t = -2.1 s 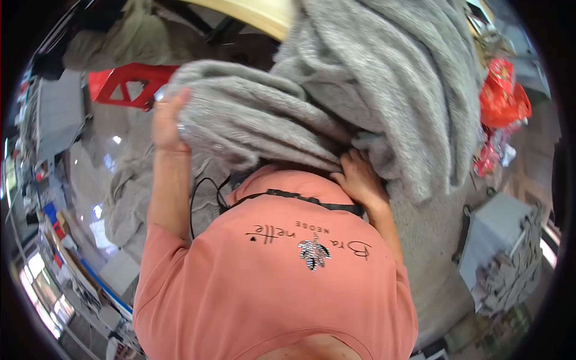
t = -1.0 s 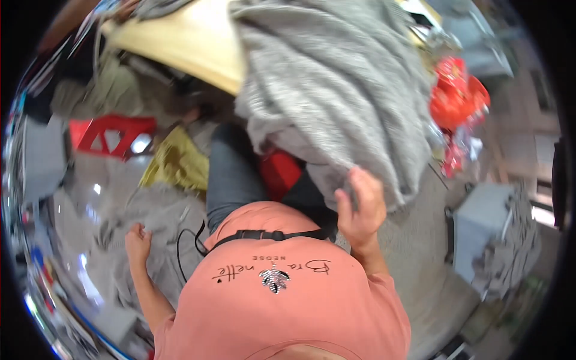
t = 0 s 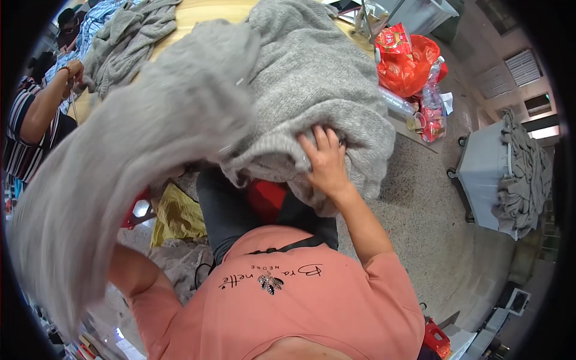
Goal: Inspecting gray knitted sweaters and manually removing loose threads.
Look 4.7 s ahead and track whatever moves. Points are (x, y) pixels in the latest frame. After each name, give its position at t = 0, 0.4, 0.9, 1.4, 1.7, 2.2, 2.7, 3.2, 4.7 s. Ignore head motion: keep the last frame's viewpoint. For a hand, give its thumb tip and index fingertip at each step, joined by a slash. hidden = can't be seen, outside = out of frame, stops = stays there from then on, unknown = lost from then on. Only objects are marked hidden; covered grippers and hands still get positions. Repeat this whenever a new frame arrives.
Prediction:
gray knitted sweater: (126, 153) (121, 286) (115, 210) (265, 211) (264, 215) (259, 213) (243, 202) (252, 196) (245, 194)
left hand: (202, 190)/(197, 167) (186, 201)/(180, 179) (214, 202)/(208, 175) (232, 234)/(221, 225) (198, 231)/(190, 225) (199, 252)/(201, 249) (259, 220)/(262, 214) (236, 199)/(239, 186) (261, 209)/(259, 209)
right hand: (308, 167)/(303, 136) (279, 137)/(277, 98) (255, 223)/(237, 222) (339, 188)/(346, 186) (335, 234)/(350, 230) (452, 204)/(445, 189) (276, 222)/(263, 210) (290, 190)/(278, 180) (267, 204)/(264, 201)

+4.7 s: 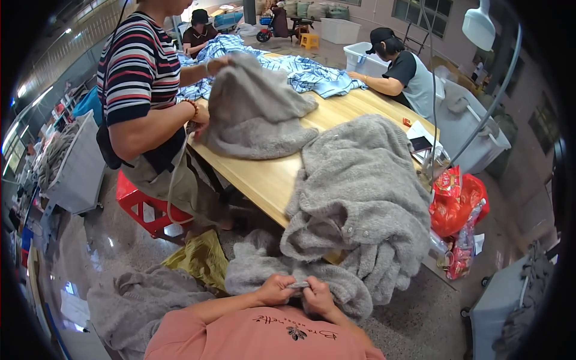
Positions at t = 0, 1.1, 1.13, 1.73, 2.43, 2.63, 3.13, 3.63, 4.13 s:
left hand: (298, 291)/(296, 290) (295, 293)/(292, 289) (295, 294)/(292, 290) (300, 294)/(298, 293) (288, 276)/(288, 274) (290, 272)/(290, 271) (308, 286)/(307, 286) (305, 290)/(305, 288) (295, 287)/(300, 286)
right hand: (305, 289)/(303, 286) (299, 293)/(296, 287) (300, 292)/(297, 287) (304, 291)/(302, 290) (309, 307)/(312, 298) (312, 307)/(319, 299) (297, 302)/(292, 294) (300, 299)/(298, 293) (304, 296)/(301, 290)

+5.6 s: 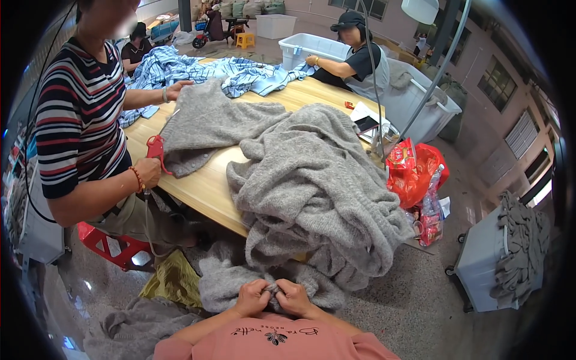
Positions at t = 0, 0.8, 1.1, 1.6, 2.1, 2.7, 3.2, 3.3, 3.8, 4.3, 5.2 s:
gray knitted sweater: (265, 279) (265, 279) (265, 278) (263, 281) (264, 284) (259, 282) (259, 281) (255, 279) (244, 279) (258, 281) (258, 277)
left hand: (266, 291)/(268, 287) (266, 294)/(265, 295) (265, 291)/(262, 289) (271, 297)/(269, 300) (261, 286)/(260, 286) (277, 292)/(274, 293) (276, 295)/(275, 297) (273, 291)/(274, 292) (271, 291)/(270, 289) (271, 295)/(270, 295) (267, 288)/(265, 289)
right hand: (277, 291)/(278, 288) (273, 295)/(273, 280) (270, 293)/(268, 295) (273, 296)/(275, 295) (288, 302)/(293, 294) (288, 300)/(284, 297) (279, 301)/(276, 298) (280, 297)/(276, 295) (278, 296)/(274, 294) (281, 298)/(276, 295) (275, 294)/(271, 290)

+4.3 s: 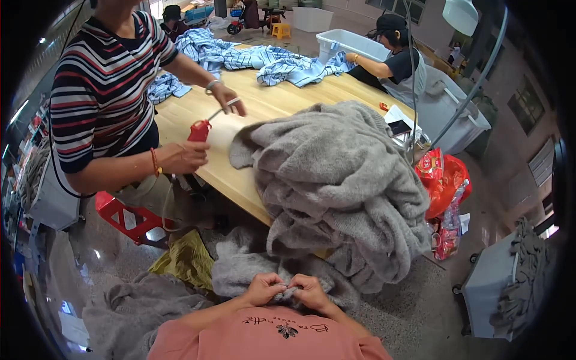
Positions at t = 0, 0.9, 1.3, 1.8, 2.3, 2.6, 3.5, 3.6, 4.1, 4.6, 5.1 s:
gray knitted sweater: (275, 272) (275, 268) (275, 270) (275, 274) (274, 272) (273, 269) (262, 271) (258, 266) (262, 277) (275, 272) (275, 272)
left hand: (285, 287)/(284, 287) (282, 280)/(280, 280) (285, 282)/(283, 282) (266, 283)/(267, 281) (275, 287)/(276, 284) (281, 292)/(280, 291) (287, 285)/(285, 286) (286, 284)/(284, 285) (272, 266)/(272, 266) (256, 258)/(262, 259) (288, 276)/(288, 279)
right hand: (294, 292)/(290, 288) (289, 287)/(286, 283) (294, 284)/(294, 282) (299, 293)/(296, 285) (283, 290)/(284, 289) (283, 291)/(283, 289) (288, 283)/(291, 285) (287, 282)/(290, 284) (303, 292)/(300, 284) (330, 282)/(331, 272) (296, 294)/(293, 289)

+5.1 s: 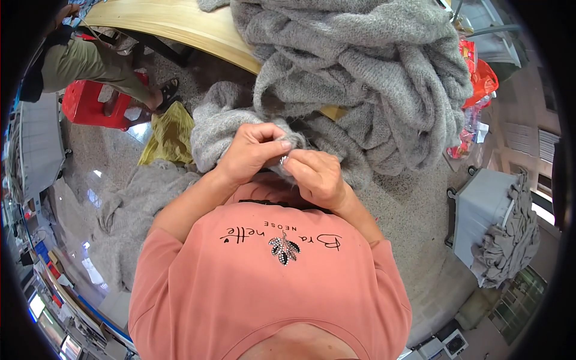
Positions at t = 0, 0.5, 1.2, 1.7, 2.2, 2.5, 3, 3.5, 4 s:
left hand: (285, 144)/(284, 149) (277, 153)/(278, 151) (274, 153)/(274, 150) (269, 153)/(271, 151) (270, 153)/(272, 153) (269, 153)/(271, 152) (271, 159)/(273, 158) stops
right hand: (296, 170)/(292, 165) (296, 156)/(288, 148) (288, 157)/(279, 145) (288, 160)/(283, 153) (289, 163)/(287, 156) (286, 156)/(284, 151) (291, 162)/(284, 152) (292, 159)/(281, 152) (291, 152)/(286, 145)

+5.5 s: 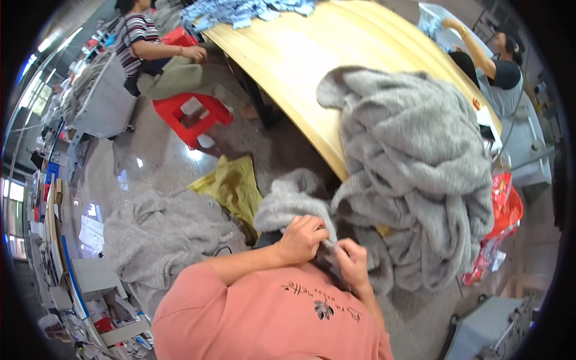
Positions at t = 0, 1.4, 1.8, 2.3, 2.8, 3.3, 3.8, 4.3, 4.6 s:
gray knitted sweater: (306, 218) (313, 225) (318, 230) (326, 237) (328, 230) (330, 236) (331, 236) stops
left hand: (314, 237)/(322, 235) (334, 259)/(333, 257) (332, 244)/(334, 244) (320, 205)/(324, 206) (316, 198)/(321, 198) (303, 189)/(310, 192) (313, 209)/(319, 203) (341, 242)/(342, 241) (341, 246)/(342, 247)
right hand: (337, 249)/(337, 252) (336, 255)/(335, 254) (335, 253)/(348, 240) (355, 253)/(362, 248) (359, 244)/(357, 239) (366, 262)/(371, 254) (367, 262)/(366, 254) (345, 268)/(342, 260) (349, 262)/(347, 253)

